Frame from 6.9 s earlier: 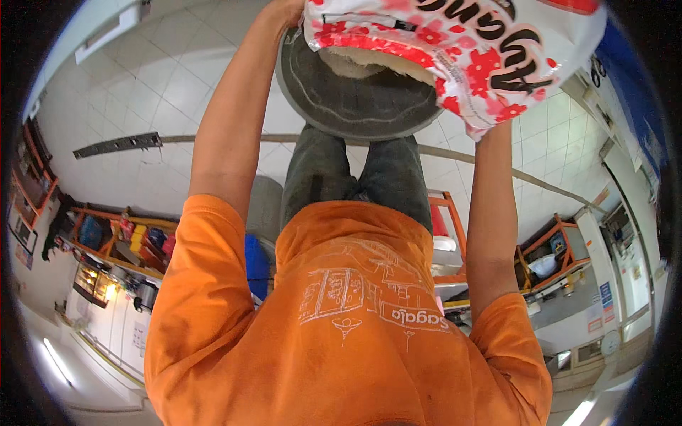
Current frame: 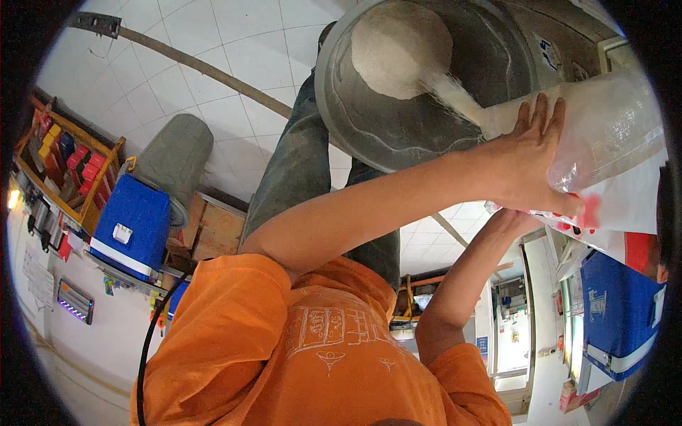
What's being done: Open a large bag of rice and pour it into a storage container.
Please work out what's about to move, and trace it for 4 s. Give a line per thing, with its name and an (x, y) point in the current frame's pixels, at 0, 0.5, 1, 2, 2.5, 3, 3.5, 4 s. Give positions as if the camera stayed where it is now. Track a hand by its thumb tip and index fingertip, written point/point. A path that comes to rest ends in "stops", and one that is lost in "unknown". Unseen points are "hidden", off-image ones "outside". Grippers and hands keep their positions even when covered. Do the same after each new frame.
large white and red rice bag: (591, 160) (597, 187) (579, 188) (586, 145) (596, 137) (592, 136) (590, 143) (588, 138)
left hand: (574, 219)/(552, 105) (556, 201)/(562, 139) (493, 197)/(500, 140) (472, 136)/(483, 91) (462, 139)/(457, 134) (456, 140)/(447, 139) (463, 166)/(479, 120) (467, 179)/(485, 136)

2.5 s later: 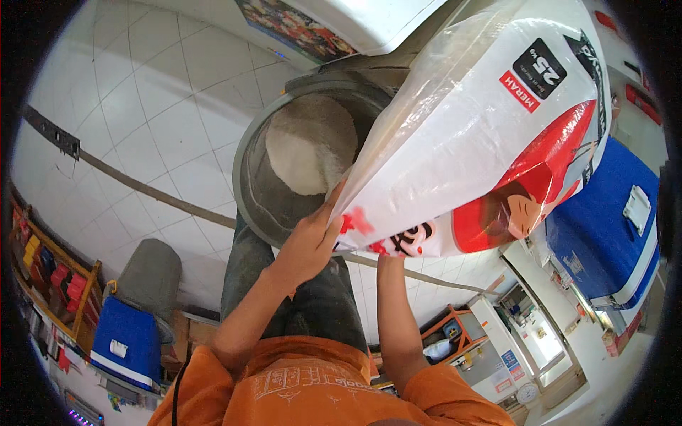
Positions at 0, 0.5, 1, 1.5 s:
large white and red rice bag: (480, 133) (475, 135) (472, 144) (458, 144)
left hand: (340, 214)/(341, 209) (331, 217)/(332, 218) (349, 233)/(348, 192) (352, 243)/(354, 204)
right hand: (400, 199)/(397, 185) (408, 205)/(407, 191) (431, 201)/(429, 185) (505, 214)/(498, 180)

